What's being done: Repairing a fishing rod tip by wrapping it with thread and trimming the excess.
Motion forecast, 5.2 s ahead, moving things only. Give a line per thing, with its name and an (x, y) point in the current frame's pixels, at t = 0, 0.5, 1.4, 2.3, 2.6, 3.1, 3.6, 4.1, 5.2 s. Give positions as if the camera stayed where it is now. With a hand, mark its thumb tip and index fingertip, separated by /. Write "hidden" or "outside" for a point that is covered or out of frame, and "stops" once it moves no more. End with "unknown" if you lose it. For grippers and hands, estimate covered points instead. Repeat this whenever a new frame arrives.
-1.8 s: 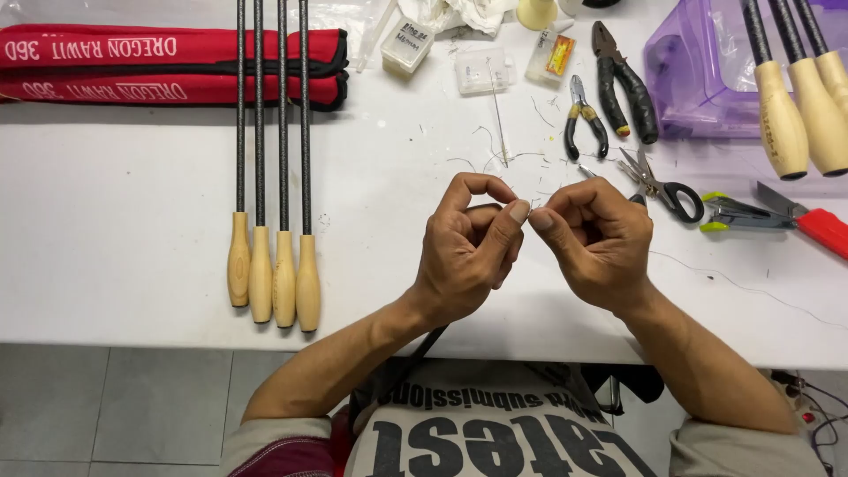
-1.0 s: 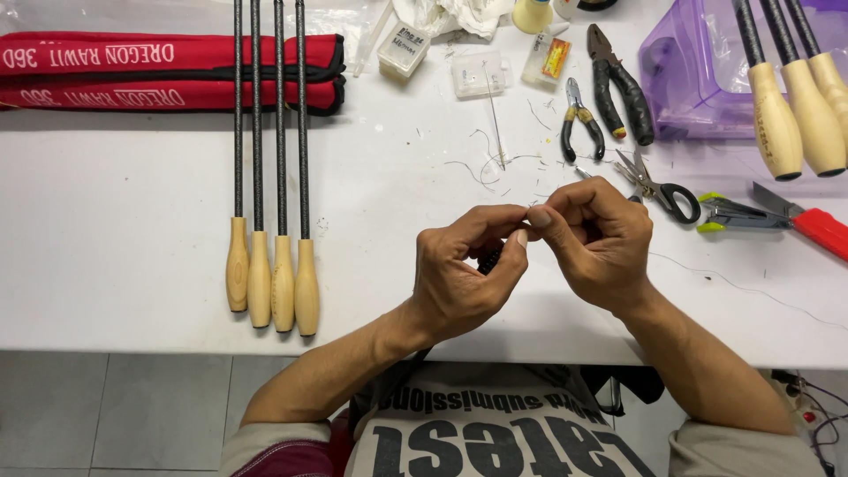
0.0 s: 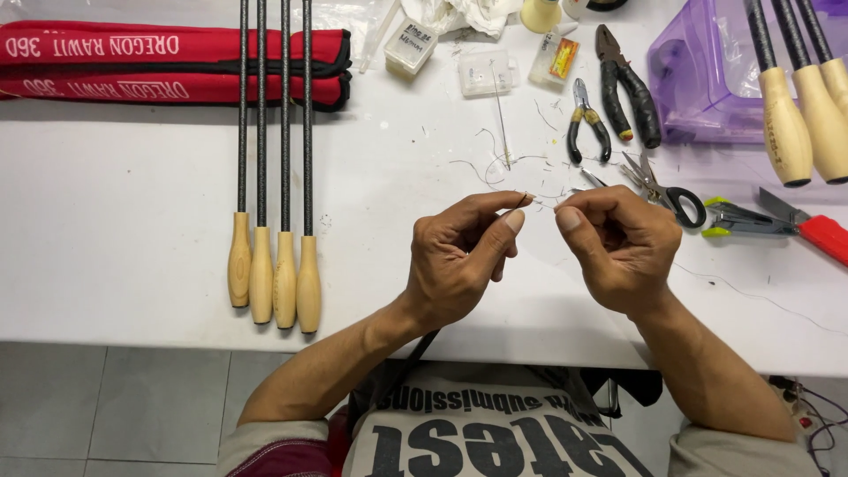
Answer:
right hand: (564, 210)/(562, 211) (567, 206)/(568, 206) (562, 227)/(560, 230) (581, 207)/(583, 215) (577, 206)/(579, 212) stops

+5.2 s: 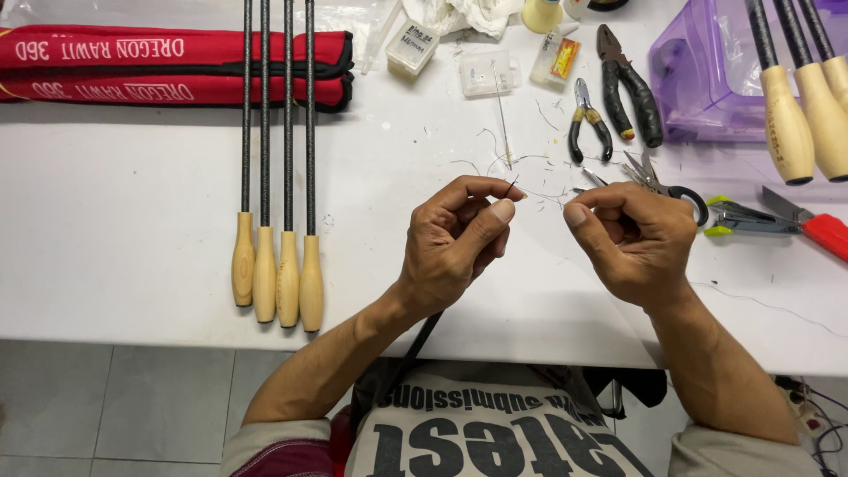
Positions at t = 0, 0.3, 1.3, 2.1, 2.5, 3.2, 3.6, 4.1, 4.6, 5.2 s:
thin black thread: (542, 195) (540, 193) (544, 195) (532, 209) (545, 198) (557, 228) (557, 229) (557, 230) (554, 235) (544, 231)
black-handled scissors: (660, 187) (660, 187) (660, 187) (660, 187) (660, 187) (648, 199) (661, 200) (660, 192) stops
gold nail clipper: hidden hidden hidden hidden hidden (638, 180) (638, 180) (636, 166) (625, 139) (559, 187)
left hand: (506, 206)/(518, 200) (505, 205)/(504, 203) (498, 203)/(520, 210) (514, 207)/(513, 195) (509, 202)/(506, 205) (504, 199)/(499, 205) (505, 200)/(498, 207) (506, 201)/(501, 207) (511, 205)/(506, 211) (519, 204)/(514, 214)
right hand: (573, 205)/(576, 210) (574, 205)/(577, 210) (575, 205)/(580, 209) (552, 217)/(552, 220) (581, 175)/(580, 176) (645, 192)/(662, 158) (658, 179)/(689, 144) (648, 178)/(662, 188) (623, 146)/(619, 145) (562, 215)/(600, 176)

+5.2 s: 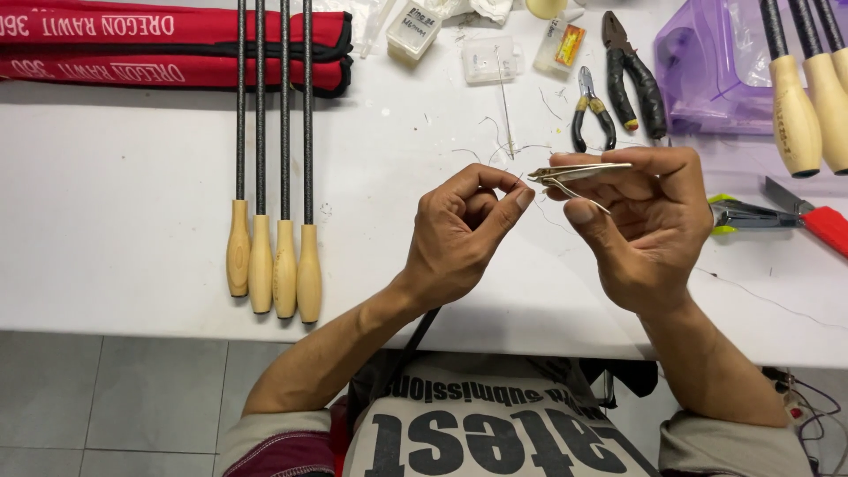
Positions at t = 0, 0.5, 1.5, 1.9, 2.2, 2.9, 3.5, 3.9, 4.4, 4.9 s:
thin black thread: (553, 223) (550, 222) (531, 215) (533, 215) (534, 216) (556, 226) (528, 193) (531, 186) (542, 183) (544, 180)
gold nail clipper: (572, 176) (564, 181) (550, 198) (550, 197) (550, 196) (591, 174) (624, 156) stops
left hand: (527, 195)/(522, 205) (528, 194)/(525, 204) (522, 195)/(521, 200) (523, 195)/(524, 199) (522, 194)/(524, 200) (522, 195)/(516, 203) (516, 200)/(513, 177) (501, 194)/(502, 188) (505, 189)/(513, 187) (500, 184)/(524, 185)
right hand: (573, 206)/(614, 166) (564, 212)/(604, 173) (545, 230)/(590, 201) (545, 230)/(590, 203) (543, 225)/(582, 199) (600, 153)/(620, 116) (552, 203)/(545, 203) (560, 195)/(555, 198) (572, 189)/(569, 198) (573, 186)/(572, 195)

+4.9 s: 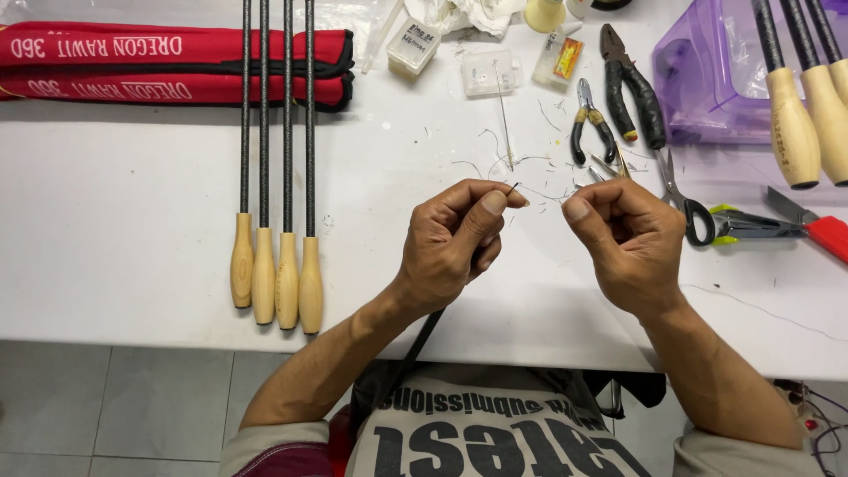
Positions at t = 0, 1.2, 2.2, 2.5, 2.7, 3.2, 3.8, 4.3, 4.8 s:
thin black fishing rod: (432, 323) (431, 328) (425, 341) (425, 341) (427, 339) (427, 328) stops
thin black thread: (541, 193) (541, 197) (555, 217) (530, 220) (530, 218) (536, 203) (539, 198) stops
left hand: (496, 198)/(521, 199) (504, 205)/(523, 202) (523, 219)/(538, 217) (515, 211)/(533, 205) (522, 216)/(528, 199) (501, 206)/(513, 199) (494, 204)/(507, 204) stops
right hand: (570, 199)/(569, 207) (566, 208)/(562, 207) (585, 231)/(577, 229) (531, 241)/(519, 246) (535, 241)/(521, 243) (564, 223)/(561, 216) (571, 215)/(574, 210) stops

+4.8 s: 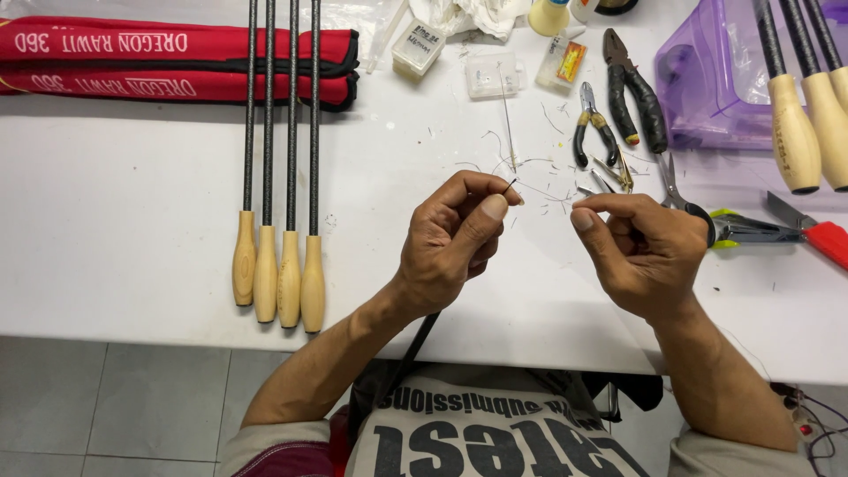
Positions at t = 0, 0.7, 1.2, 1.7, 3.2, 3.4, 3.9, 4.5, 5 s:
left hand: (497, 203)/(511, 202) (495, 201)/(508, 203) (494, 199)/(514, 208) (503, 209)/(523, 205) (507, 206)/(523, 218) (509, 206)/(526, 216) (506, 205)/(527, 218) (514, 214)/(518, 213) (504, 206)/(511, 209)

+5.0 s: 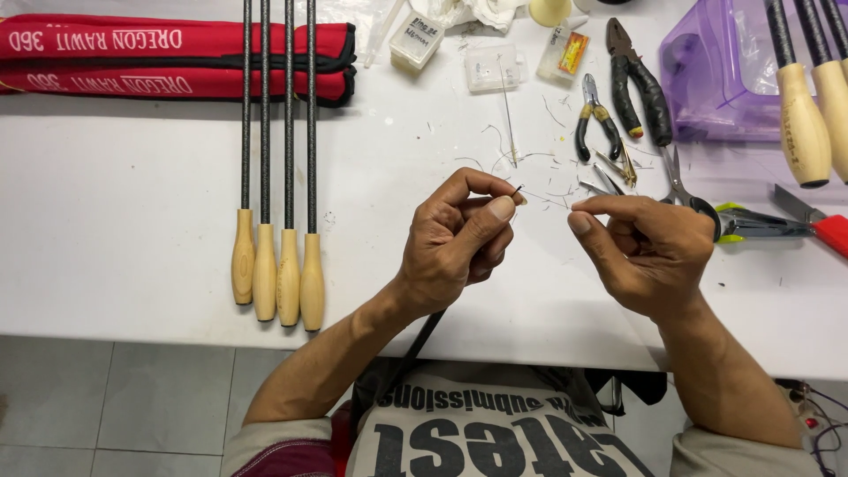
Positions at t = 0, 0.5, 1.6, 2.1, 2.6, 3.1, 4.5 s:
left hand: (504, 203)/(511, 206) (501, 199)/(518, 208) (508, 205)/(511, 213) (511, 206)/(527, 217) (517, 214)/(514, 205) (506, 204)/(507, 209) (511, 206)/(526, 219)

